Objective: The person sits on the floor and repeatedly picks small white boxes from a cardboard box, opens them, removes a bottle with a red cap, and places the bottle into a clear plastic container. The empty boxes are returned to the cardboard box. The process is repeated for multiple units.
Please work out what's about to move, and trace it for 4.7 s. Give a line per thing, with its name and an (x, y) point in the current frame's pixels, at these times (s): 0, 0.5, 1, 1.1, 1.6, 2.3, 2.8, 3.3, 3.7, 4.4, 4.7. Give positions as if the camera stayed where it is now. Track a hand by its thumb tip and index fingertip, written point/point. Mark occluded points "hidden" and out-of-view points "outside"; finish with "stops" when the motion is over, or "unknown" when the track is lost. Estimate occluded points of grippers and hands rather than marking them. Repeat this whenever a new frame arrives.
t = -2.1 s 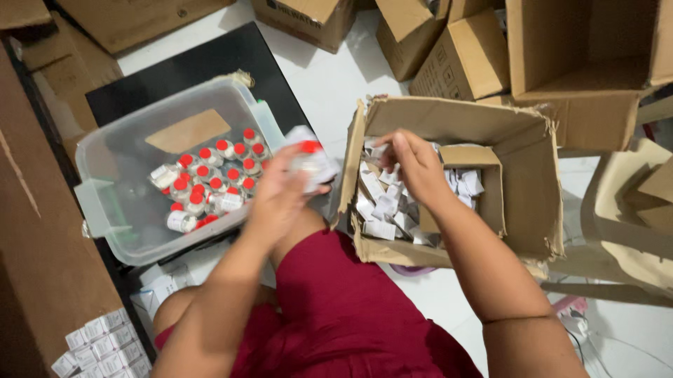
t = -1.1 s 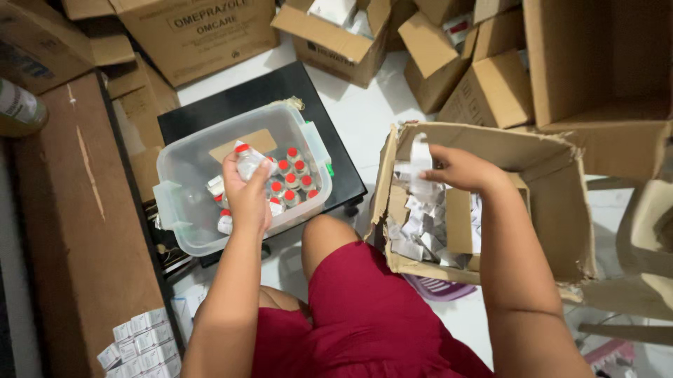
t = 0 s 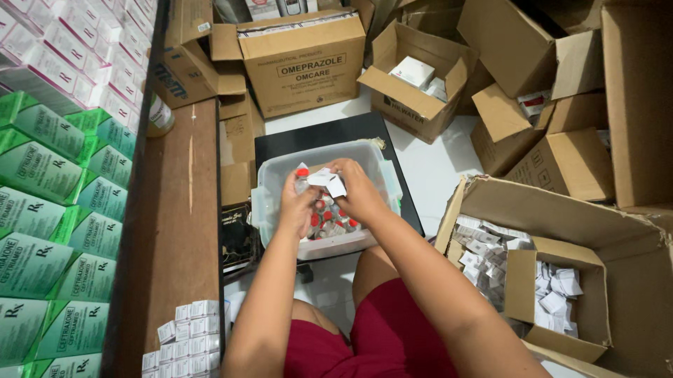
red-capped glass vial: (302, 181) (306, 179) (314, 185) (313, 186) (318, 189) (311, 186) (303, 183) (282, 178) (299, 180) (317, 185) (319, 185)
left hand: (317, 186)/(305, 170) (325, 180)/(314, 172) (337, 190)/(328, 173) (336, 190)/(326, 175) (337, 195)/(326, 182) (335, 194)/(320, 181) (326, 188)/(311, 177) (293, 168)/(292, 169) (308, 172)/(309, 173) (333, 189)/(317, 169) (335, 189)/(322, 172)
right hand: (331, 189)/(333, 168) (324, 198)/(339, 162) (330, 198)/(339, 170) (334, 195)/(338, 171) (342, 177)/(341, 169) (335, 185)/(336, 179) (336, 192)/(329, 179) (334, 199)/(329, 167) (332, 204)/(327, 180) (336, 183)/(342, 174) (339, 191)/(341, 179)

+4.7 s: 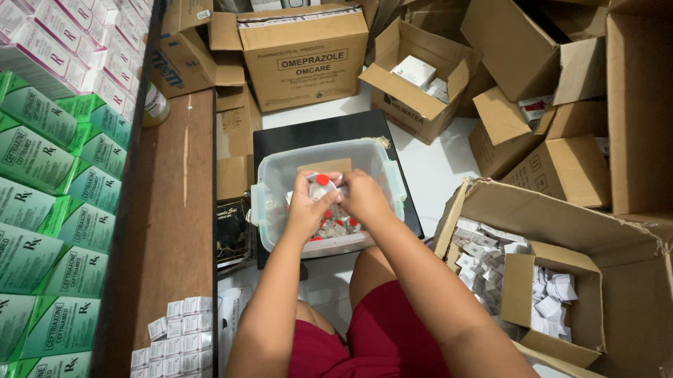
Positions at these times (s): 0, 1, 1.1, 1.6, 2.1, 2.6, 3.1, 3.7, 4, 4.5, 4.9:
small white medicine carton: (338, 185) hidden hidden (358, 217) (358, 217) (358, 217) (349, 220) (333, 165) (330, 173) (331, 166) (335, 170)
red-capped glass vial: (319, 188) (326, 186) (325, 186) (326, 173) (339, 168) (344, 173) (348, 160) (368, 150) (363, 155) (366, 156) (357, 159)
folded white paper leaflet: hidden (315, 177) (315, 178) (327, 181) (332, 174) (337, 177) (339, 163) (354, 153) (349, 160) (354, 159) (347, 161)
left hand: (335, 192)/(321, 175) (337, 191)/(307, 158) (337, 191)/(308, 162) (329, 191)/(319, 169) (336, 188)/(326, 177) (341, 196)/(335, 185) (349, 228)/(346, 207) (331, 193)/(338, 163) (330, 184)/(337, 167) (327, 183)/(339, 161) (329, 186)/(337, 159)
right hand: (338, 194)/(341, 182) (332, 202)/(324, 175) (333, 203)/(324, 177) (331, 191)/(329, 167) (340, 177)/(340, 166) (339, 175)/(339, 169) (339, 168)/(348, 149) (359, 160)/(368, 138) (356, 166)/(359, 144) (357, 164)/(361, 144) (349, 170)/(357, 147)

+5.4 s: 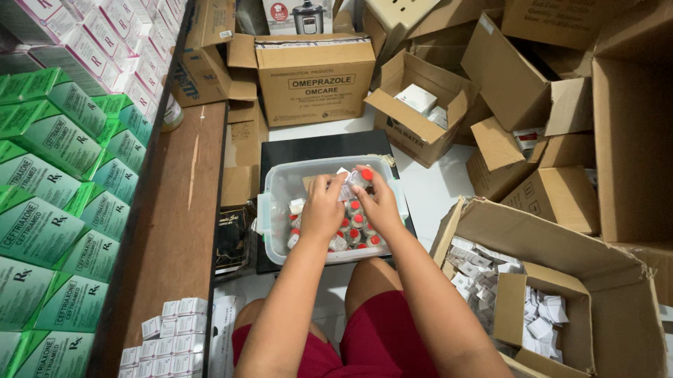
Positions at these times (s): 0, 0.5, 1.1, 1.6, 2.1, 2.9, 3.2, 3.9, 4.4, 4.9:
small white medicine carton: (344, 186) (344, 183) (345, 181) (351, 180) (351, 181) (353, 187) (350, 188) (250, 217) (174, 287) (203, 285)
left hand: (338, 202)/(345, 174) (337, 201)/(343, 174) (335, 195)/(343, 171) (342, 200)/(347, 171) (347, 195)/(346, 170) (354, 203)/(353, 176) (354, 201)/(344, 174) (275, 215)/(236, 219) (186, 283)/(165, 280) (207, 285)/(204, 278)
right hand: (353, 189)/(358, 168) (350, 194)/(355, 174) (347, 193)/(360, 176) (347, 189)/(359, 171) (344, 194)/(356, 172) (364, 187)/(374, 161) (361, 185)/(361, 175) (345, 199)/(344, 192) (338, 205)/(336, 201) (342, 203)/(340, 198)

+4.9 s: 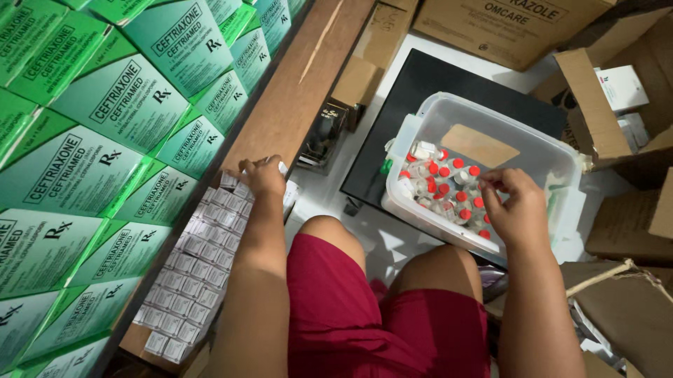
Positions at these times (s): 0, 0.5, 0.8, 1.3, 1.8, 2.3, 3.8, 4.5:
small white medicine carton: (276, 168) (288, 181) stops
left hand: (278, 170)/(278, 161) (433, 172)/(428, 164) (530, 217)/(535, 194) (516, 207)/(515, 189) (516, 213)/(514, 194) (511, 216)/(510, 198) (449, 159)/(467, 121) (463, 170)/(475, 145)
right hand: (485, 185)/(487, 179) (494, 201)/(499, 184) (633, 245)/(645, 241) outside outside (533, 322)/(534, 314) (479, 178)/(502, 153) (530, 231)/(538, 209)

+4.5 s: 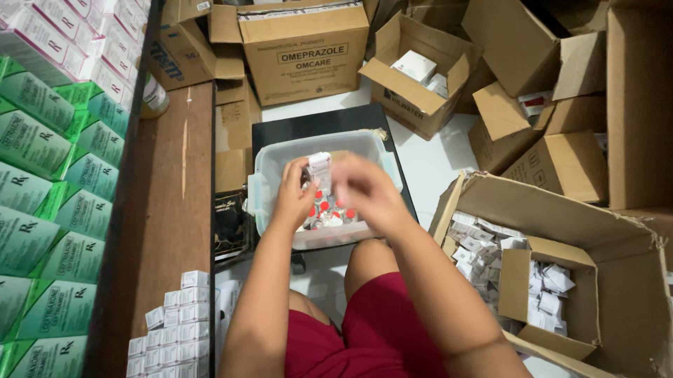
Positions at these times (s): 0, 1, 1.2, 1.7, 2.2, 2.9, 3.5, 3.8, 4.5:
small white medicine carton: (319, 171) (321, 164) (311, 157) (310, 164) (301, 163) (308, 159) (311, 161) (304, 167) (320, 179)
left hand: (317, 181)/(309, 160) (320, 176)/(309, 152) (312, 171)/(295, 147) (303, 167)/(295, 146) (310, 175)/(279, 145) (316, 180)/(285, 146) (315, 184)/(300, 149) (323, 188)/(293, 153) (320, 191)/(305, 174)
right hand: (336, 198)/(332, 181) (342, 317)/(324, 307) (348, 256)/(339, 244) (322, 187)/(319, 160) (327, 180)/(329, 161) (326, 182)/(335, 177) (322, 185)/(334, 166) (334, 169)/(330, 166) (358, 225)/(349, 216)

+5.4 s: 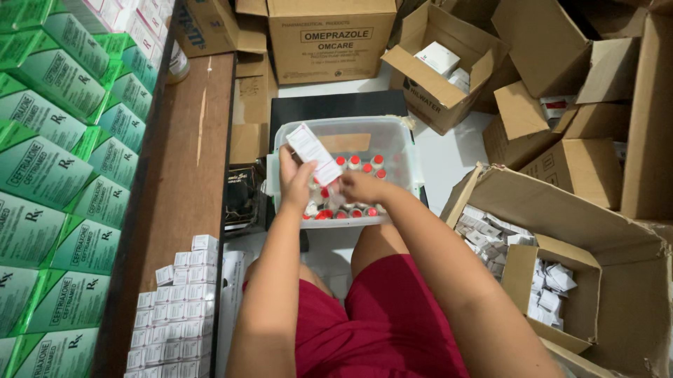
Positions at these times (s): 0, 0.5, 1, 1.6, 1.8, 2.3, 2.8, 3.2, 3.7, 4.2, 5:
small white medicine carton: (313, 153) (320, 153) (321, 150) (321, 153) (320, 155) (319, 167) (322, 169) (323, 168) (316, 153) (323, 165) (312, 153)
red-capped glass vial: (334, 192) (332, 146) (331, 143) (332, 145) (334, 147) (329, 156) (332, 160) (331, 154) (357, 131) (337, 159) (327, 149)
folded white paper leaflet: hidden hidden hidden (471, 243) (469, 230) (363, 139) (348, 150) (337, 158) (343, 132) (332, 166) (319, 154)
left hand: (313, 162)/(300, 139) (318, 164)/(319, 133) (321, 163)/(313, 131) (320, 165)/(316, 130) (315, 167)/(317, 131) (308, 175)/(316, 143) (316, 176)/(316, 146) (316, 177)/(321, 144) (318, 164)/(308, 143) (318, 167)/(314, 159) (317, 166)/(309, 138)
right hand: (339, 189)/(334, 185) (335, 141)/(331, 144) (505, 187)/(509, 184) (458, 260)/(453, 254) (478, 227)/(480, 225) (373, 136)/(380, 137) (330, 161)/(325, 149) (323, 171)/(324, 147) (353, 141)/(349, 126) (335, 172)/(334, 156) (327, 165)/(329, 137)

